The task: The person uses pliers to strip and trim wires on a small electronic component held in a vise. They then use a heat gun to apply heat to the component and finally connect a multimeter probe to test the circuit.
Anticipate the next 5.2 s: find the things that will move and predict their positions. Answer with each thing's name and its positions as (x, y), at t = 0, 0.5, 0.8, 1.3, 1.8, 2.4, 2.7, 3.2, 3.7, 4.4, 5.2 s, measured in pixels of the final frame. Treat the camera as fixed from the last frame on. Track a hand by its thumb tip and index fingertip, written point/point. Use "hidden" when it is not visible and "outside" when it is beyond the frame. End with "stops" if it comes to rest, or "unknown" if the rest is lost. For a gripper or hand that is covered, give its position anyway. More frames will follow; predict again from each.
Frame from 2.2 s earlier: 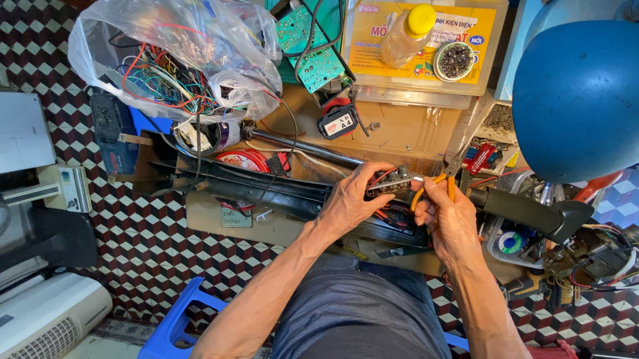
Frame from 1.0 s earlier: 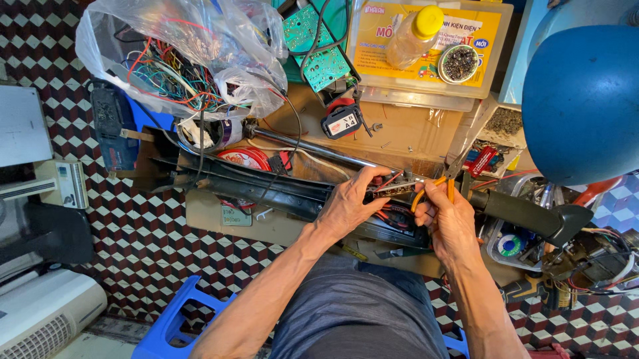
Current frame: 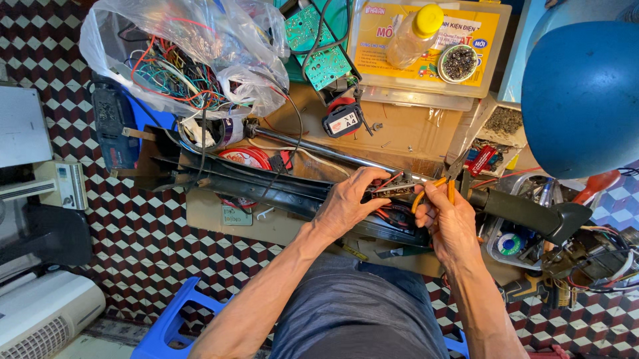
orange-handled needle-nose pliers: (448, 177) (444, 183) (435, 193) (431, 203) (435, 201) (425, 238) (392, 252) (393, 250) (393, 242) stops
push-button switch assembly with wires: (394, 187) (394, 199) (386, 211) (375, 222) (375, 224) (379, 220) (381, 215) (382, 214) (382, 215) (383, 215) (377, 213)
left hand: (387, 203)/(385, 177) (379, 210)/(384, 187) (371, 225)/(382, 208) (363, 226)/(363, 200) (339, 225)/(344, 213) (368, 215)/(376, 208) (369, 216)/(377, 203) (370, 216)/(378, 202) (368, 211)/(371, 212) (368, 211)/(369, 213) (372, 213)/(376, 206)
right hand: (430, 184)/(424, 188) (425, 188)/(426, 195) (413, 202)/(415, 207) (399, 219)/(409, 214) (403, 220)/(411, 213) (420, 243)/(407, 250) (389, 257)/(377, 261) (391, 255)/(378, 263) (392, 246)/(378, 255) stops

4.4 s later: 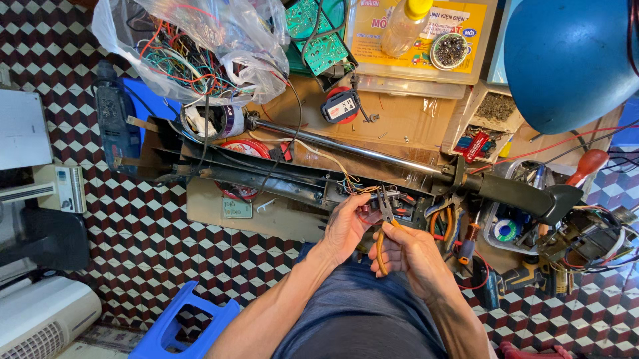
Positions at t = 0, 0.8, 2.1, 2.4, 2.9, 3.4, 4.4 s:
orange-handled needle-nose pliers: (387, 221) (386, 224) (383, 221) (383, 223) (434, 190) (418, 181) (422, 157)
push-button switch assembly with wires: (378, 199) (373, 197) (372, 196) (373, 198) (379, 202) (376, 198) (382, 172)
left hand: (364, 196)/(365, 198) (368, 197)/(372, 192) (366, 195)/(373, 187) (364, 194)/(375, 186) (359, 192)/(375, 188) (361, 189)/(373, 194) (367, 179)/(367, 154)
right hand: (389, 223)/(377, 238) (389, 225)/(374, 240) (386, 223)/(371, 240) (388, 224)/(369, 240) (414, 201)/(410, 204) (399, 195)/(400, 189) (410, 160)/(406, 168)

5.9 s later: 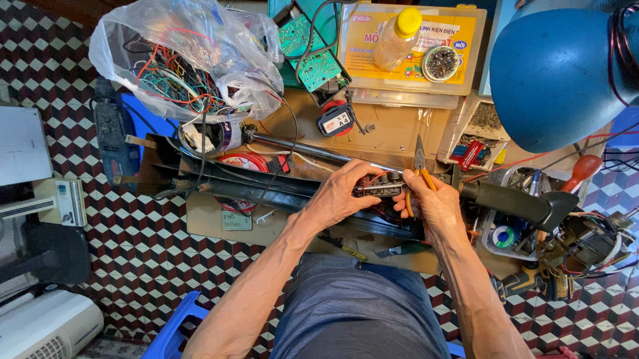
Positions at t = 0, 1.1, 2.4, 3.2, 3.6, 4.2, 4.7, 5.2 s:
orange-handled needle-nose pliers: (419, 171) (420, 169) (418, 153) (419, 153) (415, 155) (419, 159) (417, 154) (414, 146)
push-button switch assembly with wires: (380, 186) (381, 184) (377, 173) (380, 171) (376, 169) (380, 172) (379, 170) (376, 167)
left hand: (378, 203)/(381, 173) (379, 200)/(380, 172) (374, 190)/(365, 159) (368, 187)/(361, 162) (341, 158)/(343, 155) (341, 167)/(344, 131) (367, 185)/(361, 153) (362, 181)/(356, 152)
right hand: (408, 173)/(402, 181) (408, 173)/(403, 178) (406, 154)/(402, 162) (405, 156)/(402, 161) (402, 160)/(399, 166) (408, 165)/(404, 170) (407, 160)/(402, 165) (405, 150)/(399, 158)

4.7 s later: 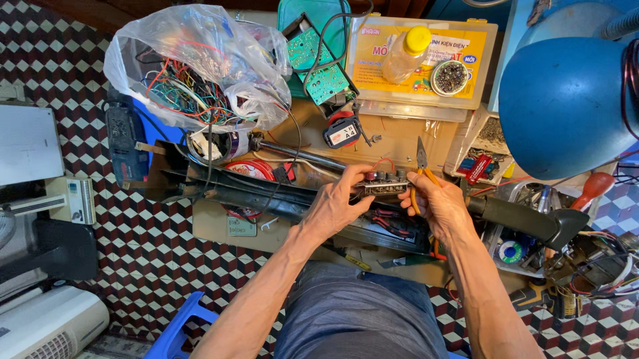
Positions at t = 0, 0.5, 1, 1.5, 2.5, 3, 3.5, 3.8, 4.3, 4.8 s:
left hand: (372, 200)/(367, 167) (367, 195)/(362, 167) (365, 195)/(359, 166) (367, 194)/(360, 167) (368, 199)/(363, 170) (369, 200)/(370, 168) (370, 204)/(374, 176) (371, 204)/(374, 177) (372, 203)/(372, 173) (379, 199)/(383, 171)

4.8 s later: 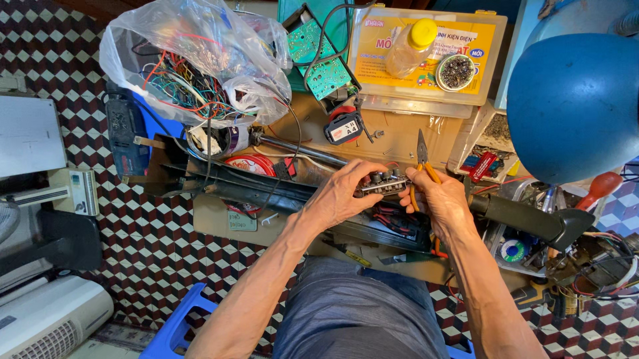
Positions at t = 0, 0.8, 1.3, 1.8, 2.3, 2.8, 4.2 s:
orange-handled needle-nose pliers: (422, 164) (423, 164) (422, 162) (425, 164) (424, 164) (413, 160) (377, 211)
push-button switch assembly with wires: (382, 184) (382, 184) (381, 184) (384, 184) (383, 184) (376, 194) (360, 176)
left hand: (379, 198)/(383, 170) (380, 199)/(383, 171) (377, 199)/(383, 169) (372, 200)/(366, 169) (369, 200)/(365, 172) (385, 178)/(386, 179) (355, 167)/(360, 166)
right hand: (412, 170)/(407, 177) (411, 168)/(406, 175) (410, 169)/(405, 176) (412, 169)/(406, 177) (413, 169)/(407, 175) (402, 171)/(399, 177) (377, 217)/(364, 224)

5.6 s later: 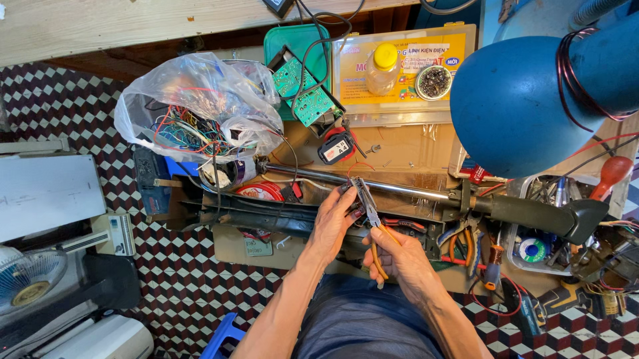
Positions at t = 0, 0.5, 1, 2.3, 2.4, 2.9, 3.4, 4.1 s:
orange-handled needle-nose pliers: (376, 226) (377, 227) (376, 227) (386, 232) (395, 234) (426, 185) stops
push-button switch assembly with wires: (356, 196) (356, 198) (355, 198) (363, 195) (365, 195) (386, 202) (387, 194) (385, 195)
left hand: (350, 190)/(359, 188) (351, 191)/(360, 187) (350, 192)/(360, 186) (355, 189)/(363, 190) (356, 186)/(365, 189) (388, 185)/(389, 187) (391, 200)/(383, 178) (382, 206)/(385, 178)
right hand: (376, 229)/(367, 243) (377, 229)/(368, 244) (383, 227)/(370, 245) (389, 236)/(372, 244) (395, 238)/(380, 244) (403, 191)/(405, 195) stops

